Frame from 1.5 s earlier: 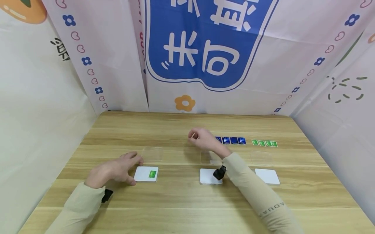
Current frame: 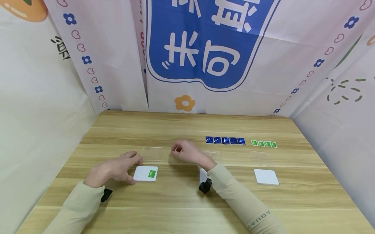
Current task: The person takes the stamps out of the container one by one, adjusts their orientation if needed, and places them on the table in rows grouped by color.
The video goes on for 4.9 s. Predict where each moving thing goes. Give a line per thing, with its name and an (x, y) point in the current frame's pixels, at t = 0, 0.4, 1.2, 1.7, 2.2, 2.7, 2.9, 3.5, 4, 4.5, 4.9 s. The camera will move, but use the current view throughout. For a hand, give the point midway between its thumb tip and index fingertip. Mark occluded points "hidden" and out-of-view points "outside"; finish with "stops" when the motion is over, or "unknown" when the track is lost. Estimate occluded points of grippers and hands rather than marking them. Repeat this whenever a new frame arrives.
right hand: (167, 153) (162, 158) (154, 167) (150, 169) (148, 172) (149, 173) (149, 174) (149, 174) (148, 174) stops

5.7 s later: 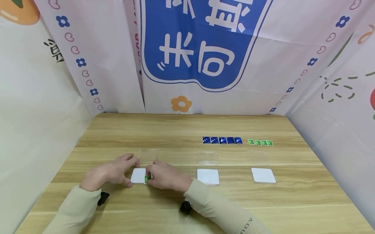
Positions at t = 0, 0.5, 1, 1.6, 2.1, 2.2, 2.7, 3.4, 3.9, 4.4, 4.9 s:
green stamp with white border: (147, 179) (147, 179) (146, 179) (149, 172) (155, 166) (157, 165) (164, 161) (174, 156) (182, 152) (191, 149) (201, 146)
right hand: (143, 181) (143, 179) (142, 179) (145, 171) (150, 165) (152, 165) (158, 160) (169, 154) (176, 150) (185, 146) (195, 144)

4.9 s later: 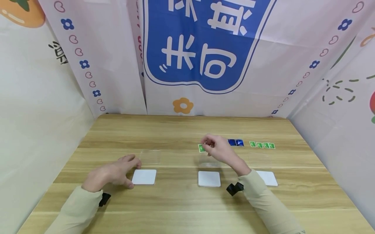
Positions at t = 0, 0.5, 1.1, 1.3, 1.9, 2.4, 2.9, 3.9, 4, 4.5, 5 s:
green stamp with white border: (202, 148) (209, 146) (223, 144) (226, 143) (237, 145) (245, 145) (253, 144) (265, 139) (266, 139) (269, 139) (273, 141)
right hand: (196, 145) (203, 143) (217, 142) (221, 142) (232, 142) (240, 142) (248, 141) (260, 136) (261, 136) (264, 136) (268, 138)

